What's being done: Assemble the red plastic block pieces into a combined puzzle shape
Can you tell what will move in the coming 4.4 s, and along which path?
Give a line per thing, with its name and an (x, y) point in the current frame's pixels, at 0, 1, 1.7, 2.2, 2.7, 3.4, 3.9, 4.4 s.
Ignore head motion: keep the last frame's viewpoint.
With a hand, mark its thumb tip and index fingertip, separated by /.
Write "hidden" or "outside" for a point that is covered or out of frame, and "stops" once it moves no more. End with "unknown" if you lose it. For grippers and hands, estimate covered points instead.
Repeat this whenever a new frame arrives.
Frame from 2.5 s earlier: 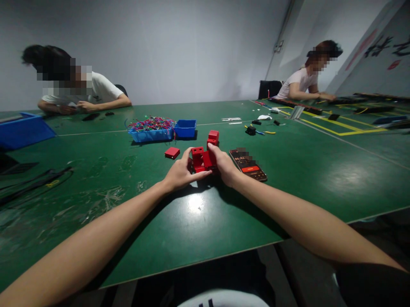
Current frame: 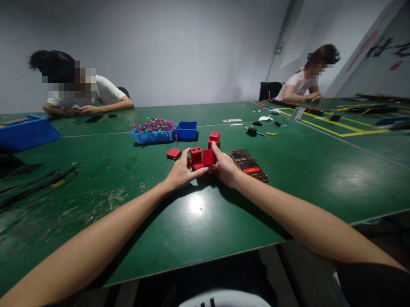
red notched block with holes: (197, 158) (197, 157) (198, 160) (198, 160) (198, 161) (201, 170) (201, 169) (197, 163)
left hand: (208, 170)/(195, 150) (205, 171)/(196, 149) (207, 174)/(202, 155) (207, 174)/(201, 155) (207, 174)/(203, 156) (207, 173)/(203, 159) (208, 176)/(201, 162) (208, 177)/(198, 155)
right hand: (211, 141)/(203, 155) (209, 142)/(200, 159) (208, 143)/(200, 162) (206, 144)/(199, 161) (208, 144)/(201, 161) (207, 144)/(203, 163) (200, 151)/(201, 167) (201, 150)/(204, 165)

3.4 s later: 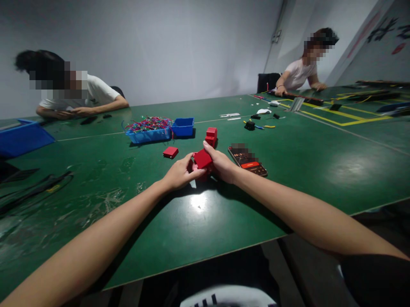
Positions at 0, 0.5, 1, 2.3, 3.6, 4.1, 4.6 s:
red notched block with holes: (199, 167) (198, 166) (194, 161) stops
left hand: (205, 170)/(200, 156) (205, 173)/(198, 159) (205, 174)/(195, 152) (205, 174)/(193, 147) (204, 172)/(193, 148) stops
right hand: (203, 140)/(199, 160) (195, 148)/(198, 165) (196, 147)/(200, 162) (193, 152)/(198, 159) (201, 145)/(201, 161) (200, 145)/(199, 161) (195, 150)/(201, 161)

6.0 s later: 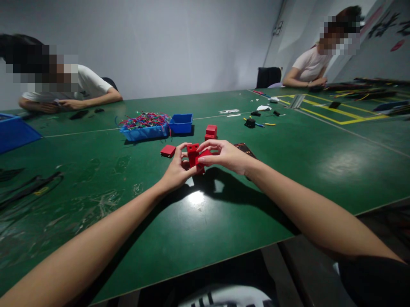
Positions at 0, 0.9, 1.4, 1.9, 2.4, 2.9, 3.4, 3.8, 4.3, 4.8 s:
red notched block with holes: (193, 156) (193, 158) (193, 155) (194, 156) (197, 161) (195, 165) (195, 162) (182, 152) (190, 156) (189, 154)
flat red square piece: (204, 157) (201, 160) (200, 159) (200, 159) (203, 163) (200, 166) (202, 164) (204, 166) (206, 151) (206, 152)
flat red square piece: (168, 150) (168, 150) (168, 150) (168, 150) (168, 150) (182, 152) (188, 162) hidden hidden hidden
left hand: (203, 168)/(191, 146) (204, 173)/(194, 146) (204, 173)/(195, 147) (204, 172)/(195, 147) (201, 175)/(197, 147) (179, 148)/(185, 147) (206, 178)/(196, 146) (195, 161)/(179, 143) (201, 170)/(188, 144) (199, 166)/(188, 145)
right hand: (200, 161)/(199, 150) (195, 164)/(196, 145) (193, 164)/(195, 145) (193, 161)/(192, 145) (191, 163)/(190, 155) (188, 168)/(190, 159) (194, 155)/(193, 163) (199, 178)/(196, 166) (209, 144)/(205, 145) (206, 160)/(204, 150)

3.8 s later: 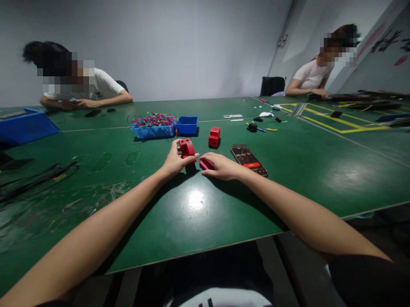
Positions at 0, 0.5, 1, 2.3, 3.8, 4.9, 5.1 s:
red notched block with holes: (187, 149) (194, 153) stops
flat red square piece: (206, 164) (209, 150) (209, 150) (210, 148) stops
left hand: (198, 158)/(185, 142) (203, 166)/(193, 143) (202, 163)/(193, 143) stops
right hand: (202, 174)/(199, 163) (212, 144)/(209, 144) (208, 157)/(207, 148) (206, 146)/(206, 146) (205, 144)/(210, 144) (206, 148)/(212, 148) (205, 150)/(211, 149)

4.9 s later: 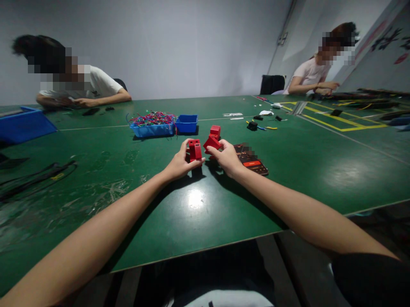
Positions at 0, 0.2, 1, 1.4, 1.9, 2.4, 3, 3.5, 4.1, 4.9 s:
flat red square piece: (212, 144) (210, 145) (209, 146) (210, 146) (211, 147) (211, 148) (209, 148) stops
right hand: (206, 147)/(212, 147) (206, 148)/(212, 147) (206, 149)/(212, 144) (207, 143)/(211, 144) (208, 143)/(211, 141) (208, 145)/(211, 141) (209, 142)/(211, 140) (204, 156)/(204, 142) (201, 153)/(208, 146) (214, 137)/(207, 148)

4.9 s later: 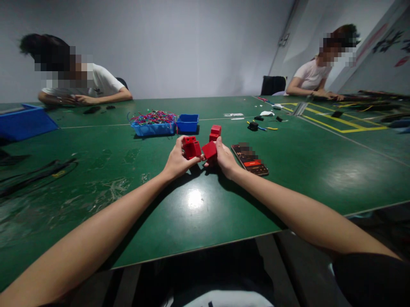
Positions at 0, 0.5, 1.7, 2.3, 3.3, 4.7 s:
flat red square piece: (209, 150) (209, 151) (199, 155) stops
left hand: (203, 158)/(191, 138) (201, 158)/(190, 140) (201, 162)/(196, 140) (201, 162)/(196, 139) (203, 166)/(196, 140) (205, 168)/(198, 142)
right hand: (215, 136)/(208, 147) (200, 158)/(204, 140) (195, 166)/(195, 148) (198, 160)/(199, 136) (197, 159)/(201, 144) (202, 149)/(197, 142)

